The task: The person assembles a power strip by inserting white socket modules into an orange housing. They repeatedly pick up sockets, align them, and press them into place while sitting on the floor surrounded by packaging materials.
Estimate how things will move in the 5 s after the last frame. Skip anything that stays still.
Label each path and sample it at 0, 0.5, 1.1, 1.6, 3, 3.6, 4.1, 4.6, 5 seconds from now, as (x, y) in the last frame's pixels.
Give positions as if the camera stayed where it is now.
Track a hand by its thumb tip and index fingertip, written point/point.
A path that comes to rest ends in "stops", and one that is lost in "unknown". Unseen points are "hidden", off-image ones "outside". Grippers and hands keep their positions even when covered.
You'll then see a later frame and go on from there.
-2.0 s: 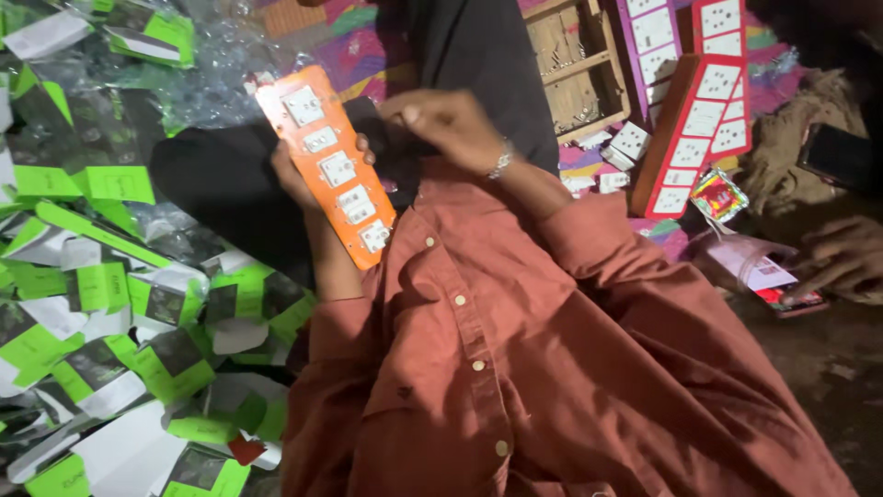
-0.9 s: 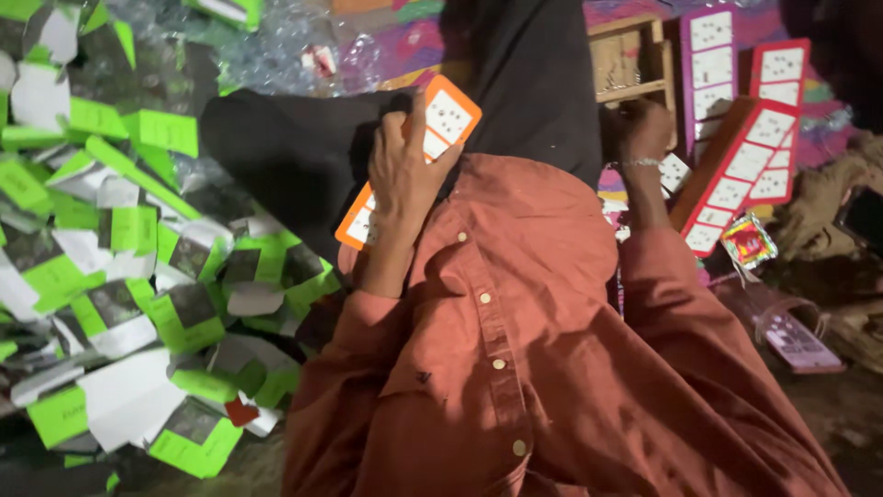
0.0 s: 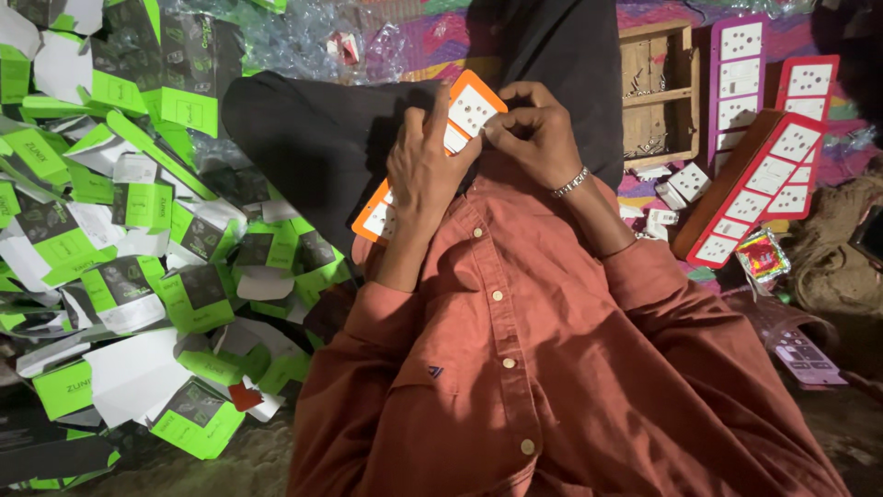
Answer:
orange power strip panel with white sockets: (428, 156) (430, 157) (400, 131) (400, 152) (400, 151) (413, 143) (430, 135) stops
left hand: (475, 137)/(444, 82) (488, 156)/(449, 80) (418, 125)/(412, 80) (385, 111)/(400, 90) (387, 106)/(400, 86) (399, 109)/(400, 83) (421, 115)/(423, 72) stops
right hand: (493, 133)/(493, 123) (492, 127)/(512, 88) (649, 27)/(657, 22) (594, 75)/(590, 55) (611, 64)/(623, 58) (625, 82)/(639, 76) (621, 3)/(626, 5) (439, 64)/(437, 59) (436, 65)/(435, 58)

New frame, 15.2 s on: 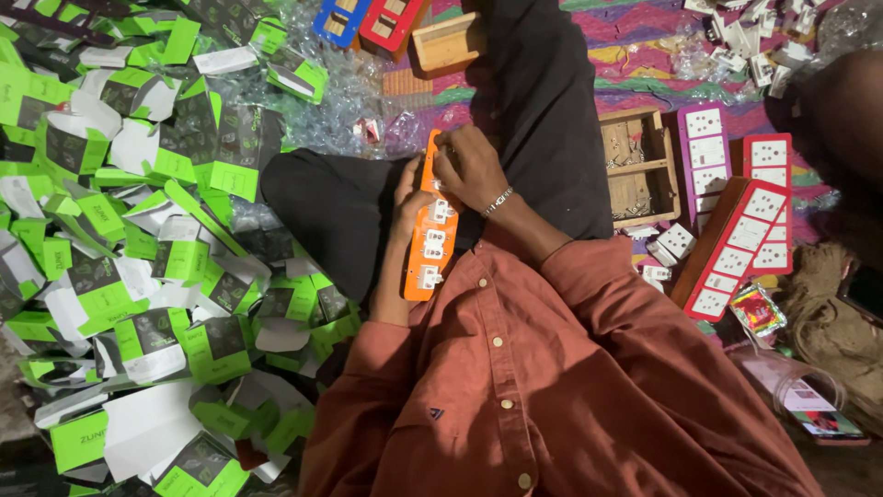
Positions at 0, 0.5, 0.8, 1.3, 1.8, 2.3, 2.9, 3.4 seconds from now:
orange power strip panel with white sockets: (435, 214) (438, 215) (435, 214) (436, 214) (434, 214) (447, 213) (535, 181) (555, 194)
left hand: (430, 195)/(429, 154) (434, 195)/(431, 154) (432, 193)/(429, 150) (431, 195)/(430, 154) (429, 192)/(428, 152) (454, 204)/(451, 158) (535, 231)/(528, 153) (519, 235)/(522, 172)
right hand: (439, 155)/(443, 143) (442, 148)/(447, 140) (440, 155)/(443, 143) (441, 156)/(442, 144) (439, 154)/(440, 145) (508, 126)/(501, 127) (574, 164)/(572, 143) (665, 172)/(641, 170)

